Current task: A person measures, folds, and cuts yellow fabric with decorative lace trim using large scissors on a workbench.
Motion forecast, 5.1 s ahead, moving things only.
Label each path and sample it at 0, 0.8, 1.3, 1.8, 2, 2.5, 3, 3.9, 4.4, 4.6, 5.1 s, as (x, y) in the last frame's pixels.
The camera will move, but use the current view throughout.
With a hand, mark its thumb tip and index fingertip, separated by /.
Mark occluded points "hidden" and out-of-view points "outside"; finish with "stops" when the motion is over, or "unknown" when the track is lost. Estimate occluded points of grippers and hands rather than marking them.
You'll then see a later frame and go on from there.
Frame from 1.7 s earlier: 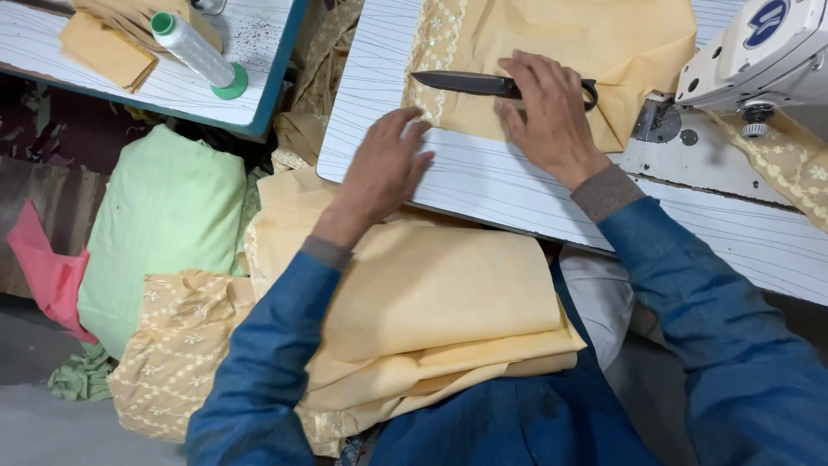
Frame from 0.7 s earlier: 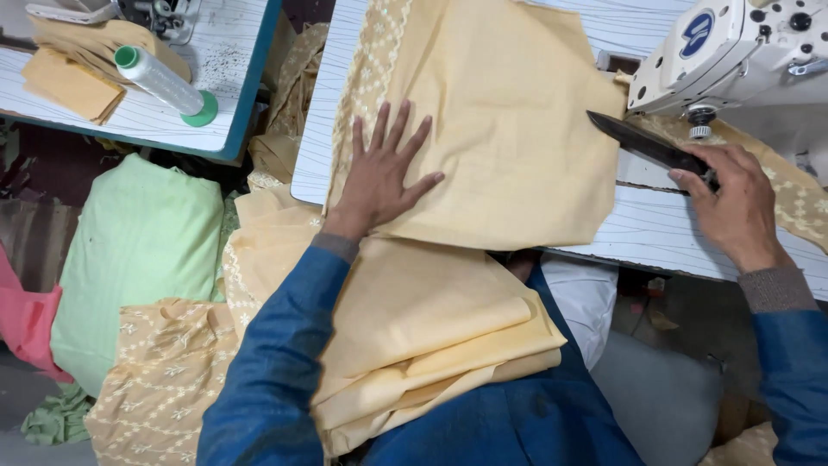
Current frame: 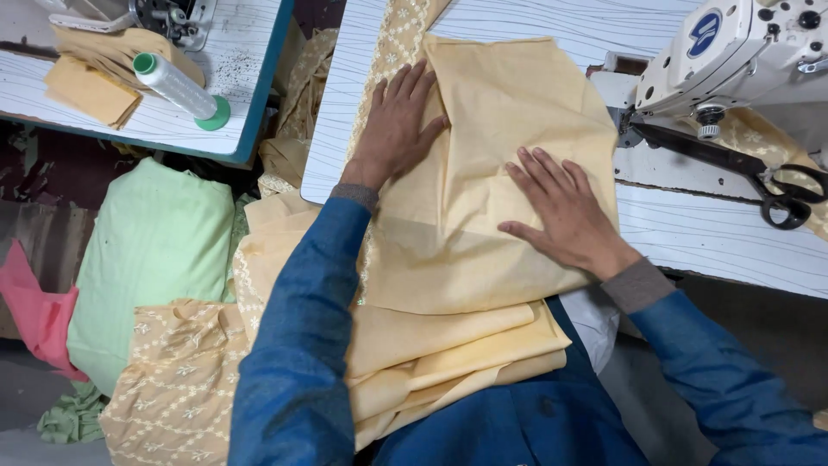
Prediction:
large black scissors: (740, 163) (740, 163) (740, 163) (740, 163) (740, 163) (740, 163) (740, 163) (740, 163) (737, 163) (738, 165) (690, 214)
yellow fabric panel with lace trim: (485, 181) (512, 229) (514, 223) (484, 200) (484, 189) (527, 232) stops
yellow fabric panel with lace trim: (427, 10) (473, 2) (477, 2) (485, 0) outside (518, 11) (532, 66) stops
left hand: (448, 119)/(435, 76) (436, 114)/(395, 83) (424, 80)/(412, 84) (411, 54)/(407, 66) (366, 57)/(367, 62) (388, 88)/(373, 69) (454, 178)/(427, 115) (450, 195)/(440, 140) (448, 194)/(440, 168) (446, 183)/(440, 171) (446, 178)/(438, 178)
right hand: (501, 228)/(508, 168) (481, 182)/(489, 162) (491, 169)/(498, 176) (488, 10)/outside outside outside (472, 204)/(503, 137) (618, 189)/(637, 154) (782, 207)/(781, 173) (777, 204)/(772, 171) (721, 255)/(765, 253)

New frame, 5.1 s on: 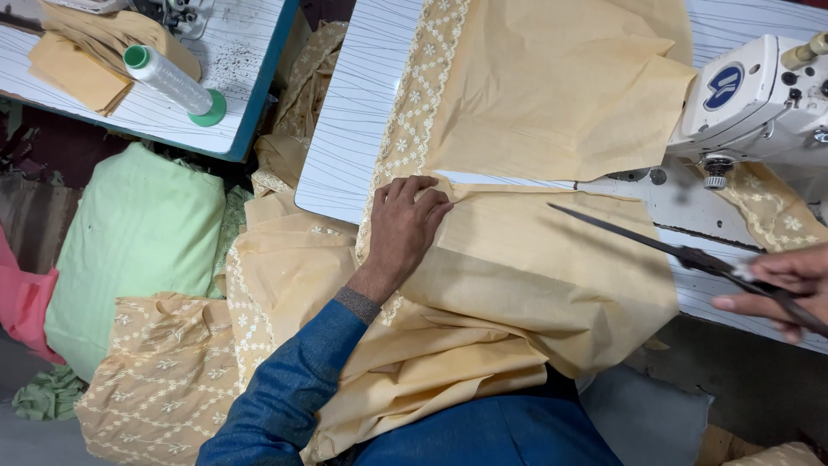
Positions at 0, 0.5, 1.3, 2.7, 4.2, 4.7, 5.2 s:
large black scissors: (692, 258) (526, 188) (452, 162) (449, 166) (497, 90) (504, 100) (504, 100)
yellow fabric panel with lace trim: (524, 265) (517, 260) (508, 251) (499, 244) (494, 236) (510, 267) (515, 286)
left hand: (450, 203)/(442, 202) (442, 202)/(436, 195) (436, 202)/(430, 196) (437, 200)/(431, 193) (417, 192)/(422, 180) (400, 186)/(375, 172) (335, 150)/(338, 135)
right hand: (719, 304)/(763, 309) (551, 208)/(604, 220) (479, 184)/(513, 196) (474, 185)/(490, 207) (520, 146)/(525, 123) (564, 200)/(566, 196) (663, 146)/(654, 155)

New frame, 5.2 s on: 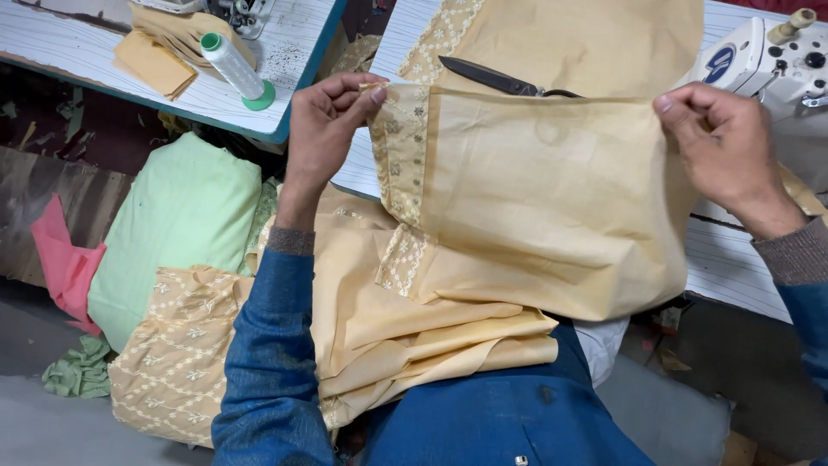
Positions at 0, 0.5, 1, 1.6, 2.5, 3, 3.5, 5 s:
large black scissors: (520, 88) (520, 88) (520, 88) (520, 88) (752, 246) (765, 218) stops
yellow fabric panel with lace trim: (530, 194) (396, 359) (416, 299) (444, 317) stops
yellow fabric panel with lace trim: (569, 41) (569, 41) (569, 41) (569, 41) (500, 135) (508, 158) (529, 203) (529, 207)
yellow fabric panel with lace trim: hidden hidden hidden hidden outside outside (478, 26) (536, 91)
left hand: (381, 93)/(384, 84) (174, 162)/(191, 153) (254, 220)/(257, 222) (427, 114)/(430, 100) (455, 205)/(415, 215) (510, 186)/(486, 120) (492, 111)/(467, 73) (475, 178)/(440, 117)
right hand: (662, 105)/(655, 116) (702, 424)/(629, 306) (492, 255)/(492, 213) (478, 161)/(470, 150) (752, 263)/(775, 243) (631, 227)/(637, 206) (533, 210)/(549, 166) (550, 40)/(586, 41)

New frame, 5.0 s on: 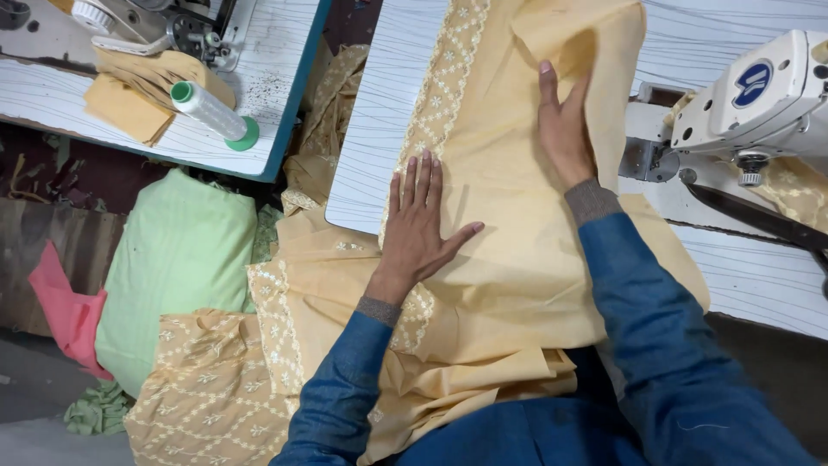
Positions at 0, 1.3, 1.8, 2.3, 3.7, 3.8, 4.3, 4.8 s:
large black scissors: (789, 230) (789, 230) (772, 236) (749, 243) (482, 177) (478, 177) (466, 175) (468, 177)
yellow fabric panel with lace trim: (530, 278) (530, 278) (530, 278) (530, 278) (511, 250) stops
left hand: (480, 223)/(437, 159) (473, 241)/(483, 189) (491, 257)/(492, 193) (490, 243)/(488, 223) (475, 236)/(477, 227) stops

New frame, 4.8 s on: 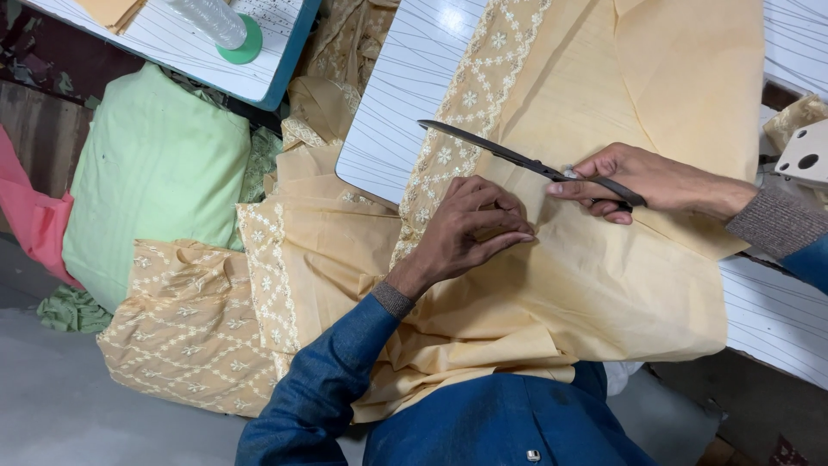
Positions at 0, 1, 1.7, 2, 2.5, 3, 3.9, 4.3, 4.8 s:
large black scissors: (538, 168) (607, 136) (621, 176) (621, 188) (610, 172) (578, 280) (563, 301) (797, 295) outside
yellow fabric panel with lace trim: (569, 278) (574, 276) (546, 308) (559, 342) (553, 310) (552, 310) (563, 300) stops
yellow fabric panel with lace trim: (615, 84) (615, 84) (615, 84) (615, 84) (615, 84) (615, 84) (605, 118) (589, 111) (601, 105)
left hand: (526, 241)/(530, 228) (468, 177)/(438, 144) (450, 220)/(415, 188) (431, 244)/(390, 259) (436, 219)/(406, 186) (431, 217)/(409, 189) (486, 141)/(505, 96) (509, 192)/(506, 141) (504, 155)/(497, 149)
right hand: (554, 196)/(576, 222) (649, 189)/(653, 148) (619, 315)/(606, 306) (685, 214)/(673, 178) (648, 202)/(650, 168) (593, 283)/(639, 306) (559, 304)/(625, 313) (778, 313)/(817, 326) outside

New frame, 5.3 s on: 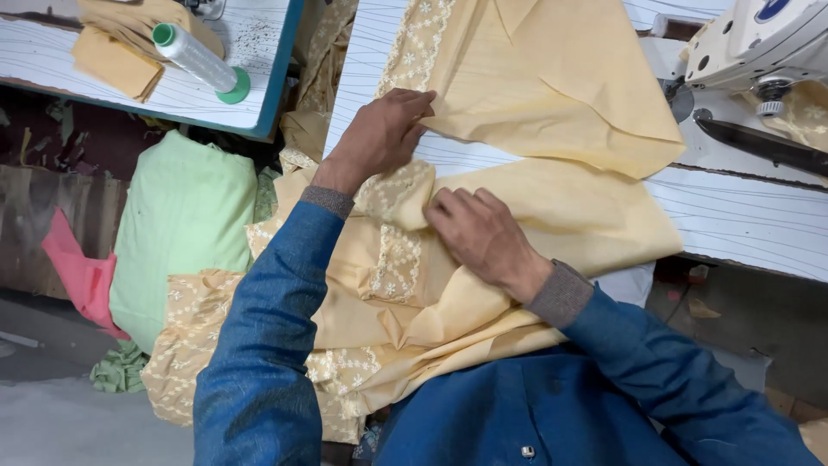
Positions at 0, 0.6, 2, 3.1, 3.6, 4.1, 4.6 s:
large black scissors: (796, 155) (796, 155) (796, 155) (714, 187) (541, 121) (452, 116) (431, 105)
yellow fabric panel with lace trim: (543, 214) (429, 275) hidden hidden hidden hidden hidden
yellow fabric panel with lace trim: (530, 80) (507, 115) (516, 263) (520, 248) stops
left hand: (421, 128)/(431, 116) (410, 190)/(421, 176) (482, 197)/(453, 142) (453, 190)/(457, 172) (447, 187)/(447, 162) (437, 184)/(443, 159) (438, 183)/(441, 156)
right hand: (438, 224)/(437, 220) (443, 181)/(441, 172) (616, 215)/(631, 169) (726, 237)/(741, 234) (572, 150)/(638, 143) (491, 148)/(539, 153) (468, 142)/(517, 155)

